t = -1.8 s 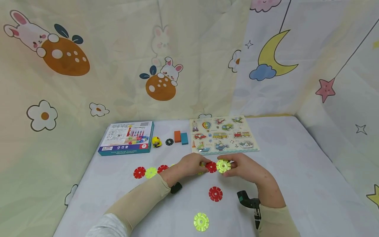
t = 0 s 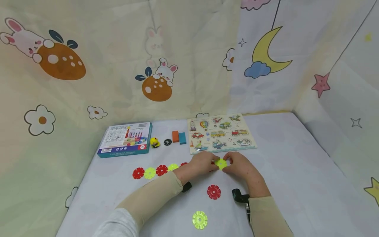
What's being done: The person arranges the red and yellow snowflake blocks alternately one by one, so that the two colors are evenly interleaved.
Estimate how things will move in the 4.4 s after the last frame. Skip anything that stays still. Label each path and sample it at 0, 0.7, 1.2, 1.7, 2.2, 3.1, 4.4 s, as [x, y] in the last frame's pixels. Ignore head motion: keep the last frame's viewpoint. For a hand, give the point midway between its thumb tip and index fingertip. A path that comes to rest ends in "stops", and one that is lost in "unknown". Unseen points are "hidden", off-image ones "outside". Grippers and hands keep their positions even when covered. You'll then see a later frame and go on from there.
red snowflake block: [214, 192] [213, 192] [211, 191] [213, 187] [233, 163] stops
left hand: [221, 166] [220, 165] [220, 166] [220, 166] [221, 166] [221, 166] [233, 165]
right hand: [225, 167] [213, 193] [210, 193] [211, 188] [234, 163] [237, 165] [236, 177]

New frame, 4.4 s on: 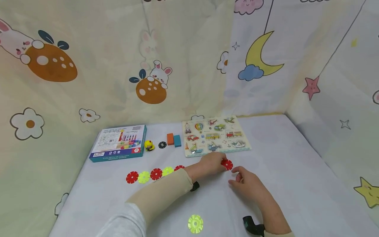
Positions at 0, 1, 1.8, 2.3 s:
yellow snowflake block: [195, 224] [198, 221] [230, 174] [240, 162]
right hand: [232, 179] [196, 227] [230, 175] [241, 161]

